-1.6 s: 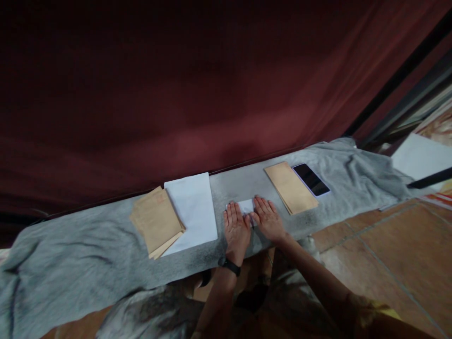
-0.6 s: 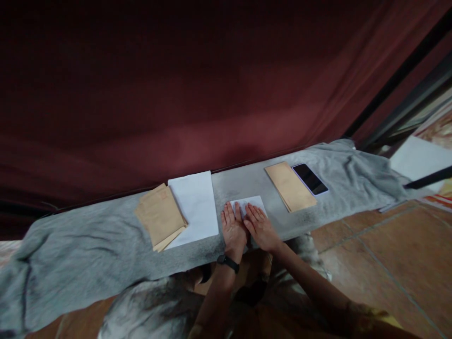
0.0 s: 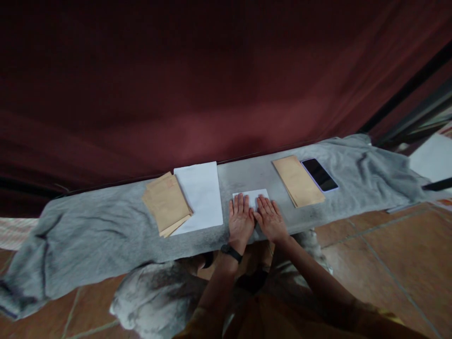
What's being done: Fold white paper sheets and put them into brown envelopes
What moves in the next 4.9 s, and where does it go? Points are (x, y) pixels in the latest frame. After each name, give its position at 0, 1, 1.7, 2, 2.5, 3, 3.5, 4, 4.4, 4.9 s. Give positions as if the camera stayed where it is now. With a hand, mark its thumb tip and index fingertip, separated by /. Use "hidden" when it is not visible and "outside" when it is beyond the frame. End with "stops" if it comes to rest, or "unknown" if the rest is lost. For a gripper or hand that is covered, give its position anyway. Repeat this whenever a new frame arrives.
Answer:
left hand: (249, 211)/(248, 197) (252, 210)/(243, 196) (251, 209)/(241, 196) (248, 210)/(242, 196) (250, 209)/(242, 196) (249, 211)/(238, 197) (249, 218)/(236, 205) (248, 231)/(244, 216) (190, 222)/(180, 211) (174, 230)/(175, 226)
right hand: (256, 214)/(257, 200) (258, 213)/(263, 197) (258, 211)/(262, 196) (252, 208)/(252, 195) (256, 205)/(258, 192) (262, 206)/(265, 192) (264, 206)/(268, 192) (254, 222)/(252, 208) stops

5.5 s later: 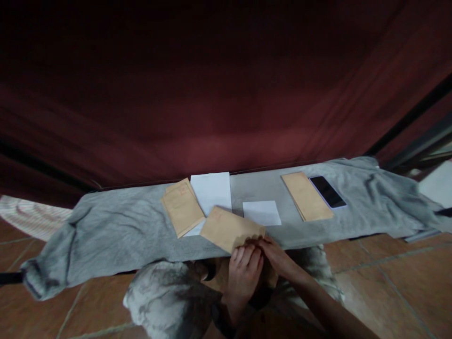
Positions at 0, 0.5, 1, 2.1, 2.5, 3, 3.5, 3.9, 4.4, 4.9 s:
folded white paper sheet: (261, 213) (261, 213) (261, 213) (261, 213) (261, 212) (260, 212) (267, 202) (262, 215) (257, 214) (258, 215)
brown envelope: (232, 233) (238, 244) (242, 240) (240, 242) (226, 231) (221, 230) (221, 232) (222, 232) (230, 230) (234, 231)
left hand: (258, 261)/(261, 248) (248, 268)/(252, 230) (250, 256)/(258, 226) (249, 257)/(253, 228) (232, 239)/(232, 214) (228, 240)/(223, 214) (229, 241)/(222, 214) (228, 242)/(223, 215) (236, 243)/(232, 214) (241, 243)/(238, 215)
right hand: (254, 239)/(246, 241) (263, 254)/(254, 250) (262, 236)/(260, 236) (261, 238)/(260, 242) (271, 216)/(272, 212) (269, 216)/(274, 213) (282, 207)/(281, 207) (277, 214)/(275, 216) (261, 213)/(262, 221) (259, 221)/(257, 223)

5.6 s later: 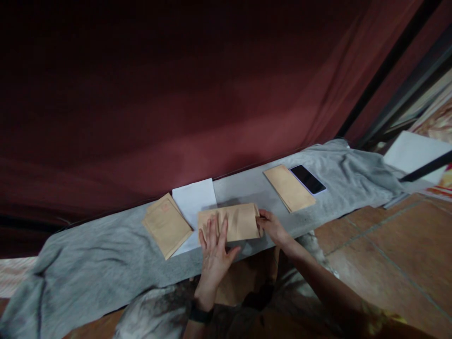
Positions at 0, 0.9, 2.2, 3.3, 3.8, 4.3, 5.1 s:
brown envelope: (228, 224) (238, 205) (238, 210) stops
left hand: (236, 243)/(226, 221) (248, 228)/(242, 219) (251, 205)/(250, 193) (247, 236)/(253, 227) stops

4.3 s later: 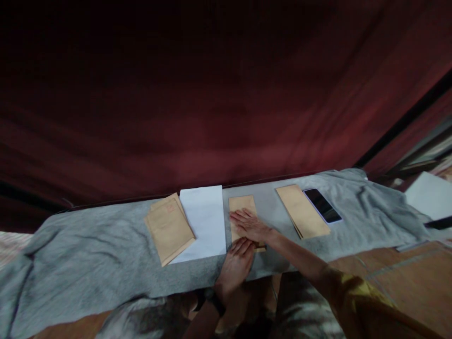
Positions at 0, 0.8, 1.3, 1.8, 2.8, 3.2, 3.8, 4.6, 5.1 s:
left hand: (251, 254)/(257, 248) (250, 253)/(257, 247) (249, 253)/(256, 247) (251, 250)/(254, 248) (249, 264)/(257, 248) (258, 244)/(260, 228) (259, 219)/(257, 207) (256, 253)/(258, 236) (247, 257)/(241, 240)
right hand: (236, 229)/(229, 219) (247, 216)/(246, 205) (255, 245)/(248, 233) (258, 247)/(254, 249) (259, 262)/(252, 246) (259, 265)/(254, 250) (260, 263)/(254, 247) (257, 264)/(253, 249) (260, 261)/(256, 244)

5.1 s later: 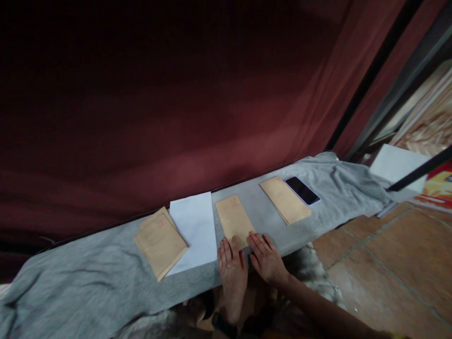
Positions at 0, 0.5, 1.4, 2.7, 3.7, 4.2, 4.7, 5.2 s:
brown envelope: (235, 222) (235, 223) (248, 213) (245, 218) stops
left hand: (240, 254)/(233, 239) (229, 241)/(222, 233) (251, 236)/(243, 227) (249, 206)/(247, 195) (259, 228)/(258, 214) (264, 245)/(265, 228) (269, 259)/(265, 241) (267, 259)/(266, 238)
right hand: (252, 255)/(247, 240) (251, 254)/(245, 238) (254, 233)/(247, 242) (258, 251)/(250, 236) (262, 247)/(256, 242) (266, 239)/(261, 242) (247, 230)/(239, 224) (232, 212)/(229, 203)

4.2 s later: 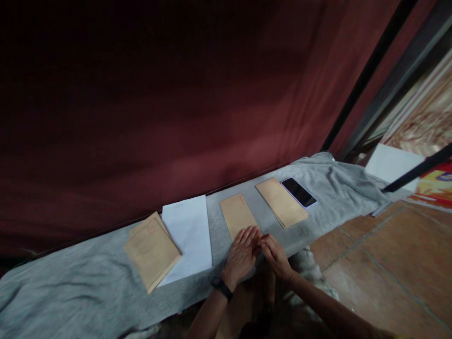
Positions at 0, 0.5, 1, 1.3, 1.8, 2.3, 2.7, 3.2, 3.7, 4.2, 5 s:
left hand: (260, 250)/(261, 233) (266, 265)/(262, 246) (264, 266)/(263, 243) (262, 262)/(260, 245) (259, 260)/(258, 245) (259, 260)/(258, 246) (260, 260)/(259, 245) (252, 246)/(254, 238) (247, 216)/(243, 205) (245, 213)/(238, 202) (250, 208)/(247, 197)
right hand: (263, 245)/(257, 248) (243, 234)/(235, 228) (228, 216)/(224, 207) (231, 224)/(227, 213) (247, 235)/(240, 224) (247, 233)/(240, 223) (247, 232)/(240, 222) (256, 237)/(249, 224) (257, 238)/(249, 226) (257, 238)/(249, 227) (258, 251)/(248, 239)

